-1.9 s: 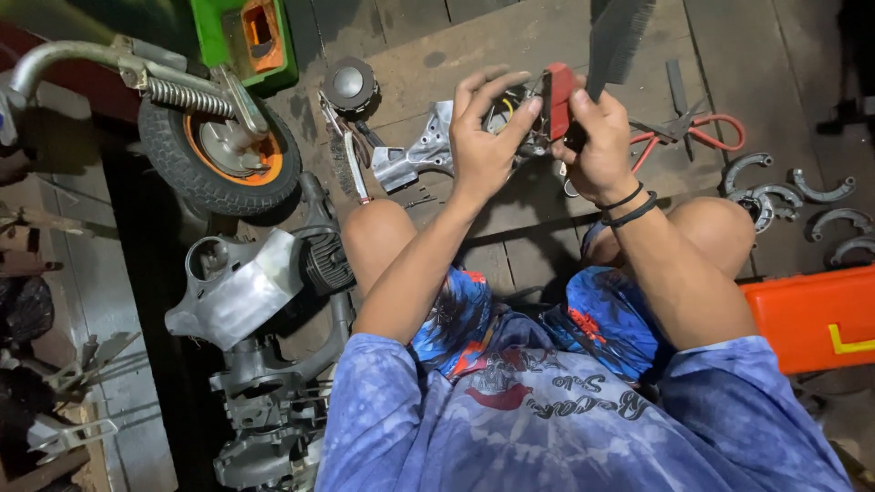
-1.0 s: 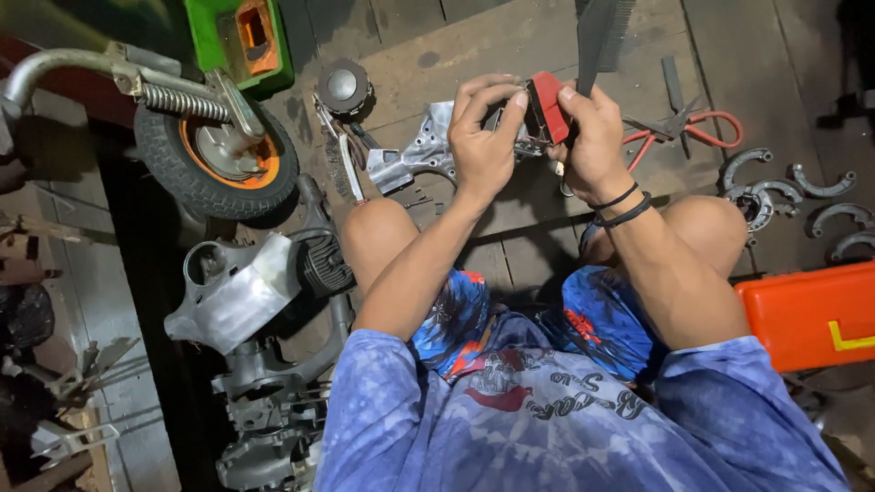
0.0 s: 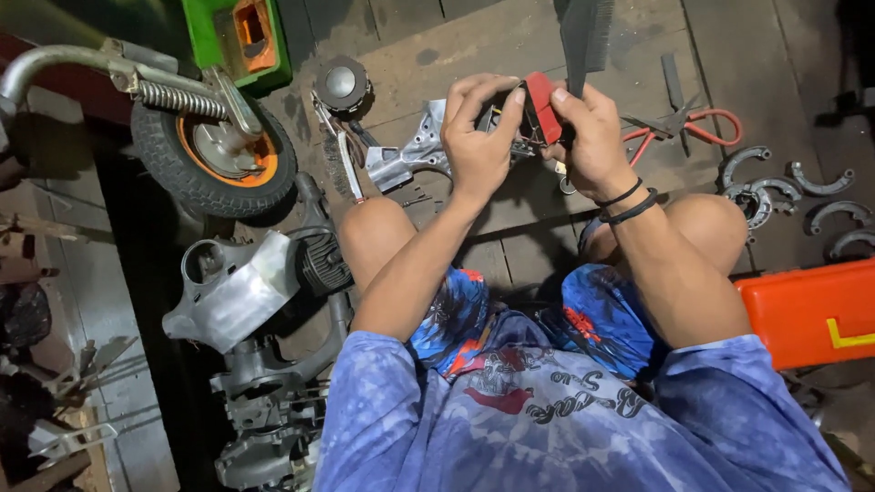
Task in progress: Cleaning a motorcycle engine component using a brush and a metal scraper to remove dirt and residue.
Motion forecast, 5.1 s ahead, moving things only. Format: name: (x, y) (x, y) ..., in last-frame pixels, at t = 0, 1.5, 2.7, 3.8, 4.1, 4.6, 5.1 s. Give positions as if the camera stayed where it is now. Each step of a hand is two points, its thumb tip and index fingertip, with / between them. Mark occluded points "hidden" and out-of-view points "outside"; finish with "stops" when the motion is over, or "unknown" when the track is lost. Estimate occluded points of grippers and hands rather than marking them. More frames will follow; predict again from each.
metal component with red cover: (537, 111) (529, 114) (482, 87) (494, 108) (499, 107) (494, 107) (492, 107)
black brush: (582, 41) (630, 71) (565, 54) (574, 84) (566, 89) (546, 93) (583, 73)
left hand: (516, 94)/(513, 84) (545, 122)/(530, 93) (482, 85)/(472, 65) (492, 109)/(489, 86) (501, 108)/(497, 88) (491, 108)/(498, 88) (499, 111)/(485, 88)
right hand: (554, 90)/(541, 98) (557, 109)/(565, 95) (591, 70)/(595, 69) (601, 82)/(593, 78) (595, 82)/(588, 80) (584, 79)/(565, 77) (619, 65)/(606, 62)

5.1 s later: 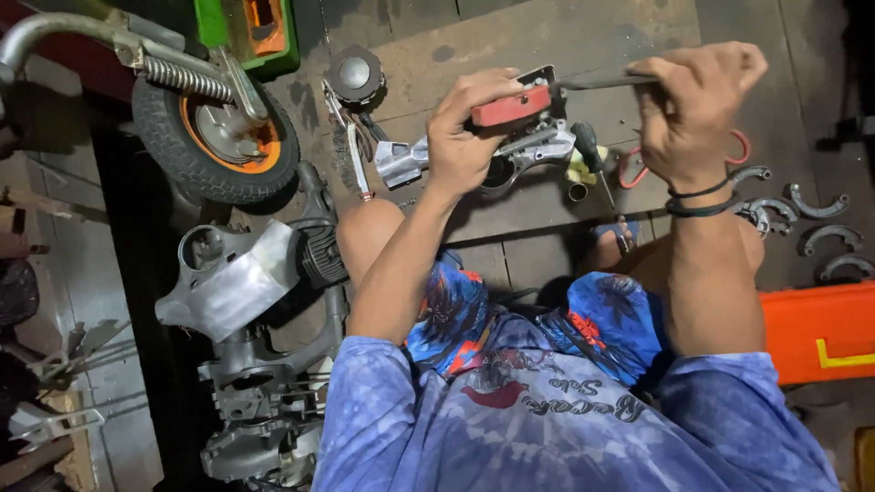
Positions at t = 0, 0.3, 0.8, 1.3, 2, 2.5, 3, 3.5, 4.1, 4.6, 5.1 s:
metal component with red cover: (517, 108) (527, 123) (527, 128) (526, 122) (520, 124) (521, 125) (525, 126) (521, 115) (526, 111) (532, 110) (525, 116)
black brush: (607, 81) (628, 87) (616, 97) (614, 102) (604, 107) (605, 108) (609, 109) (601, 100) (575, 113) (571, 121) (629, 93)
left hand: (522, 113)/(513, 88) (527, 134)/(518, 106) (533, 139)/(522, 110) (529, 134)/(520, 104) (525, 136)/(514, 106) (525, 138)/(513, 106) (528, 139)/(518, 110) (520, 114)/(520, 97) (522, 110)/(529, 95) (520, 111)/(535, 102) (527, 121)/(522, 98)
right hand: (644, 75)/(632, 71) (674, 87)/(654, 78) (654, 107)/(637, 92) (651, 109)/(635, 95) (643, 111)/(626, 100) (640, 109)/(622, 103) (646, 109)/(628, 102) (648, 99)/(631, 94) (623, 115)/(614, 103) (622, 129)/(612, 108) (645, 104)/(638, 98)

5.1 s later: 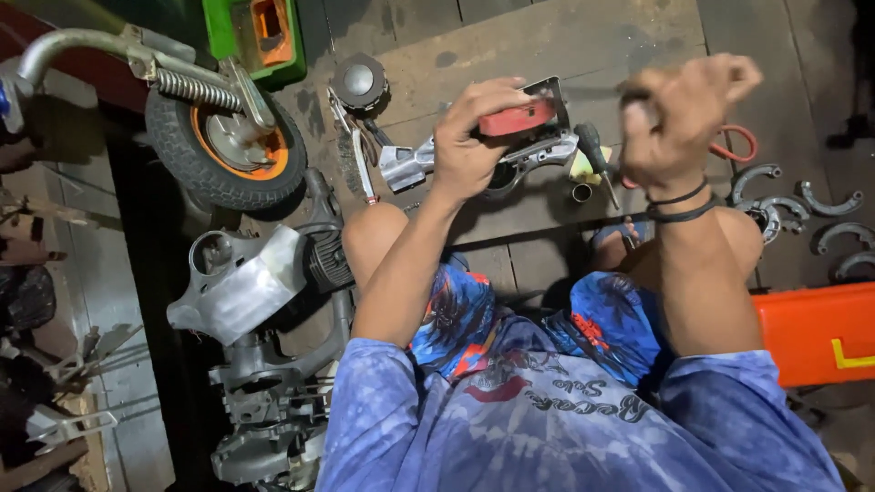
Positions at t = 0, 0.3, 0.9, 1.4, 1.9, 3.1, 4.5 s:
metal component with red cover: (524, 118) (524, 124) (515, 135) (515, 135) (513, 137) (512, 105) (526, 105)
black brush: (629, 93) (635, 56) (635, 64) (612, 92) (603, 104) (581, 100) (572, 109)
left hand: (527, 123)/(520, 100) (522, 133)/(514, 107) (513, 147)/(505, 117) (512, 149)/(502, 116) (510, 148)/(507, 121) (492, 128)/(517, 88) (518, 112)/(529, 90)
right hand: (645, 103)/(638, 98) (666, 78)/(666, 75) (656, 82)/(654, 79) (640, 109)/(632, 92) (633, 113)/(625, 97) (619, 109)/(622, 99) (618, 115)/(621, 105)

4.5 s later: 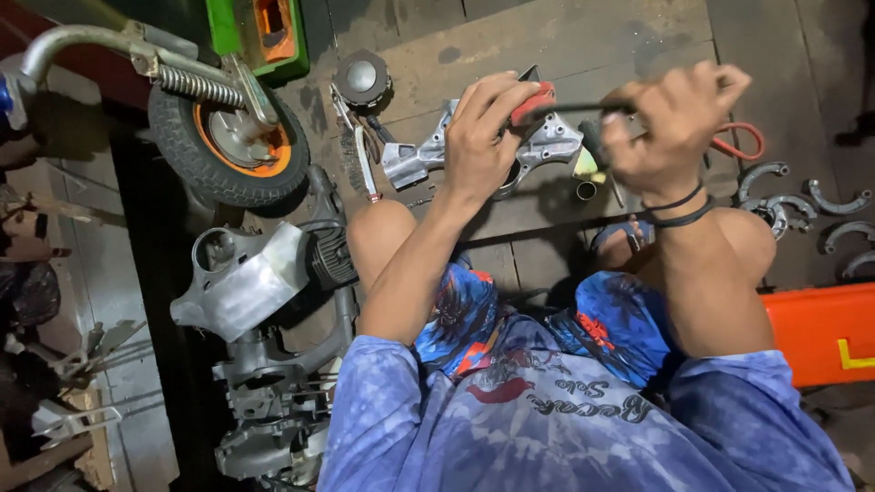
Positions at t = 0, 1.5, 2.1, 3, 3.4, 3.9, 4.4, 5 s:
metal component with red cover: (530, 102) (515, 98) (516, 97) (518, 100) (527, 103) (506, 83) (480, 84) (468, 64)
black brush: (577, 107) (569, 94) (585, 86) (604, 68) (581, 78) (570, 75) (556, 61) (561, 42)
left hand: (522, 109)/(533, 87) (489, 118)/(510, 84) (519, 105)/(519, 80) (523, 104)/(517, 84) (532, 109)/(528, 87) (516, 89)/(508, 61) (484, 88)/(471, 66) (469, 68)/(452, 38)
right hand: (623, 113)/(626, 102) (599, 102)/(611, 94) (609, 94)/(626, 98) (629, 80)/(643, 86) (605, 85)/(618, 87) (596, 90)/(609, 89) (583, 81)/(603, 95) (587, 67)/(611, 75)

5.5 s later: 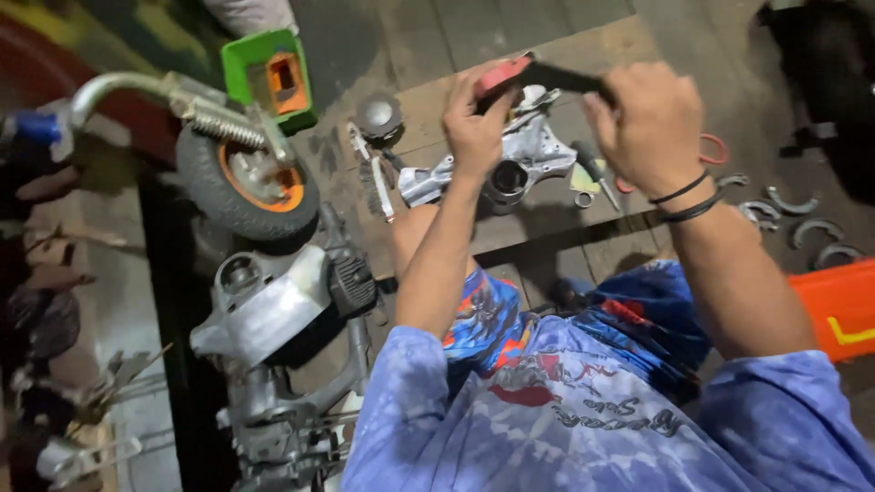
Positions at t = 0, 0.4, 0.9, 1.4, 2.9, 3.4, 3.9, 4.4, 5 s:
metal component with red cover: (510, 82) (506, 90) (504, 89) (511, 87) (522, 100) (512, 103) (528, 116) (529, 145) (538, 141)
black brush: (562, 79) (581, 61) (571, 64) (574, 62) (615, 40) (566, 88) (574, 105) (543, 125) (553, 113)
left hand: (514, 88)/(500, 66) (513, 94)/(495, 70) (508, 94)/(492, 68) (513, 95)/(498, 69) (523, 105)/(509, 80) (516, 105)/(511, 81) (523, 117)/(537, 94) (540, 135)/(542, 113) (545, 136)/(545, 128)
right hand: (588, 97)/(605, 96) (609, 83)/(623, 83) (595, 85)/(617, 96) (600, 83)/(618, 95) (598, 74)/(628, 74) (584, 98)/(614, 119) (577, 102)/(578, 87) (549, 134)/(560, 108) (566, 130)/(579, 113)

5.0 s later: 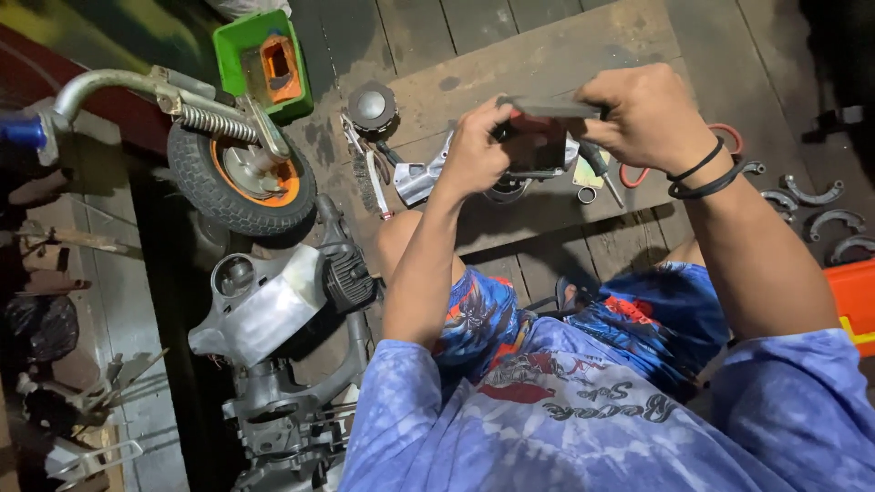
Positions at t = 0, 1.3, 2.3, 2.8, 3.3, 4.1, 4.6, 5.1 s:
metal component with red cover: (533, 141) (533, 139) (533, 138) (536, 135) (539, 115) (547, 107) (549, 101) (557, 99)
black brush: (551, 108) (560, 116) (579, 105) (607, 93) (613, 88) (608, 78) (606, 70) (608, 67)
left hand: (540, 135)/(540, 126) (541, 135)/(545, 117) (536, 136)/(545, 120) (538, 131)/(537, 116) (525, 127)/(526, 128) (546, 110)/(539, 97) (533, 103)/(545, 101) (549, 107)/(547, 104)
right hand: (564, 127)/(579, 107) (549, 146)/(563, 109) (542, 156)/(580, 105) (551, 148)/(564, 106) (554, 155)/(558, 102) (585, 109)/(541, 119) (581, 101)/(547, 102) (603, 91)/(553, 93)

